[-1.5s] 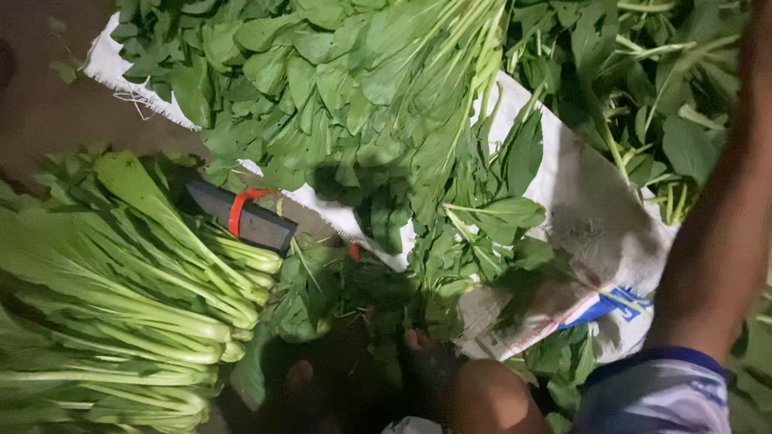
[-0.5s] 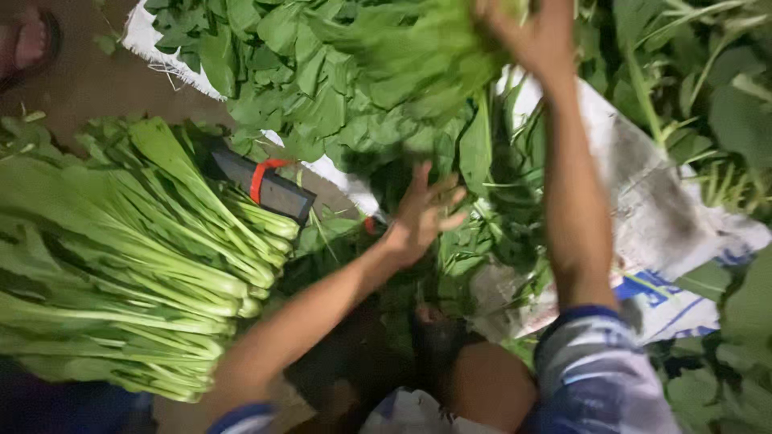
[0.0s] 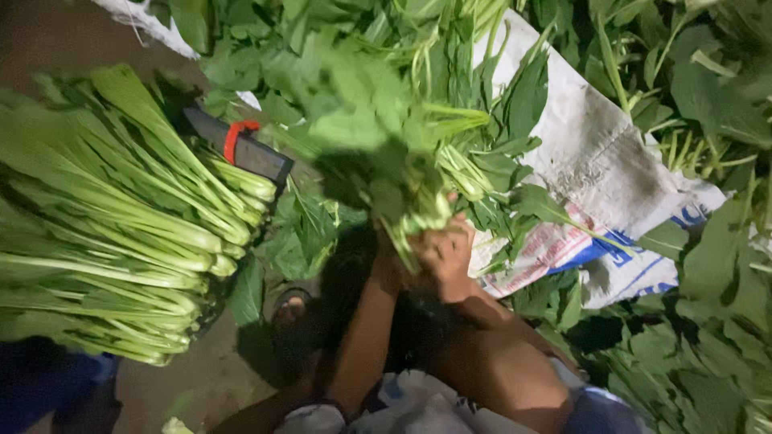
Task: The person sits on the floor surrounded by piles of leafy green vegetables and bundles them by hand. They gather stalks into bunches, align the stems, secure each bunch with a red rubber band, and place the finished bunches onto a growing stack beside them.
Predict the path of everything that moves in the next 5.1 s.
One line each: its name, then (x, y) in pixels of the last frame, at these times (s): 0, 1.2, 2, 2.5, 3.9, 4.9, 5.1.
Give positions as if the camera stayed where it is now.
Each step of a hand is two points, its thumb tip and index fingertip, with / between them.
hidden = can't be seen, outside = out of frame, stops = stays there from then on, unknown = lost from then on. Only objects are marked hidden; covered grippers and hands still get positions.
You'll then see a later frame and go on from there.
bunch of leafy green stalks: hidden hidden (307, 196) (340, 245) (362, 221) (368, 208) (364, 220)
large handful of leafy greens: (380, 145) (407, 203) stops
small handful of leafy greens: hidden (600, 185) (551, 162) (556, 169) (490, 165) (515, 178) (570, 175)
left hand: (406, 196)/(413, 167) (410, 263)/(375, 259) (307, 239)/(360, 209) (334, 296)/(373, 285) (390, 260)/(398, 266) (402, 259)/(390, 249) (383, 259)/(387, 258)
right hand: (401, 250)/(413, 241) (536, 249)/(544, 244) (482, 188)/(476, 202) (547, 203)/(537, 194) (474, 240)/(478, 215) (512, 248)/(502, 234) (539, 252)/(528, 239)

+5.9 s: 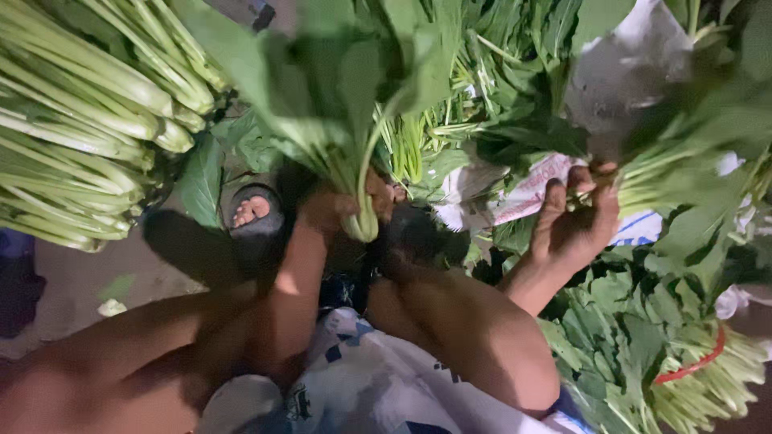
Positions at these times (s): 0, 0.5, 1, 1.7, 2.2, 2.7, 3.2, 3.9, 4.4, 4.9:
bunch of leafy green stalks: (338, 121) (385, 79) (385, 100) (283, 125) (319, 123) (352, 109) (356, 134) (363, 139) (364, 138) (359, 134)
large handful of leafy greens: (416, 108) hidden hidden (430, 113) (463, 97) (655, 97) (710, 131) hidden hidden hidden
leafy green sprig: hidden hidden hidden hidden hidden (510, 122) (510, 122) (539, 112) (740, 85) hidden
left hand: (373, 204)/(385, 196) (426, 159)/(428, 138) (406, 162)/(438, 152) (300, 175)/(331, 169) (337, 186)/(372, 153) (375, 164)/(411, 148) (382, 168)/(409, 141) (341, 192)/(402, 150) (338, 184)/(399, 147) (344, 174)/(415, 149)
right hand: (608, 186)/(605, 170) (420, 177)/(449, 130) (551, 210)/(568, 188) (449, 178)/(457, 160) (458, 191)/(478, 150) (623, 177)/(632, 162) (580, 178)/(593, 161) (515, 168)/(534, 151) (709, 161)/(735, 142) outside

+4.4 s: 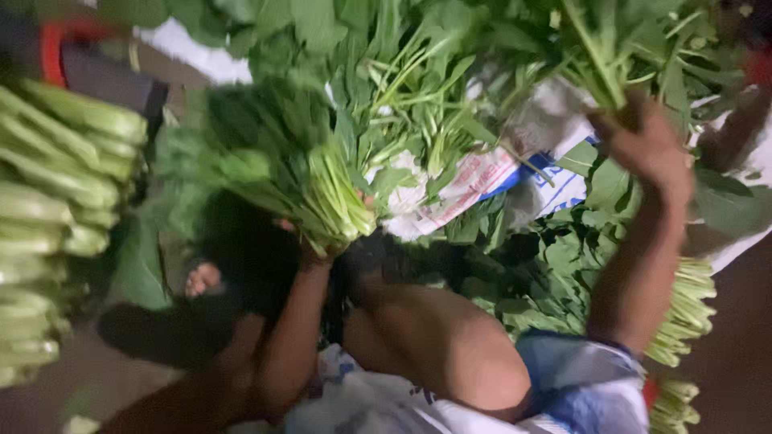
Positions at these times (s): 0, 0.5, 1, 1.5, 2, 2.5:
bunch of leafy green stalks: (296, 169) (289, 167) (292, 168) (290, 163) (296, 149) (297, 160)
leafy green sprig: hidden (429, 115) (429, 115) (427, 99) (590, 20) (363, 104)
left hand: (281, 220)/(332, 169) (284, 209)/(348, 167) (280, 207)/(352, 160) (288, 208)/(336, 156) (292, 199)/(340, 148) (304, 191)/(349, 153)
right hand: (594, 116)/(610, 95) (646, 87)/(674, 41) (481, 124)/(491, 117) (425, 156)/(438, 152) (589, 98)/(607, 39) (387, 188)/(397, 160)

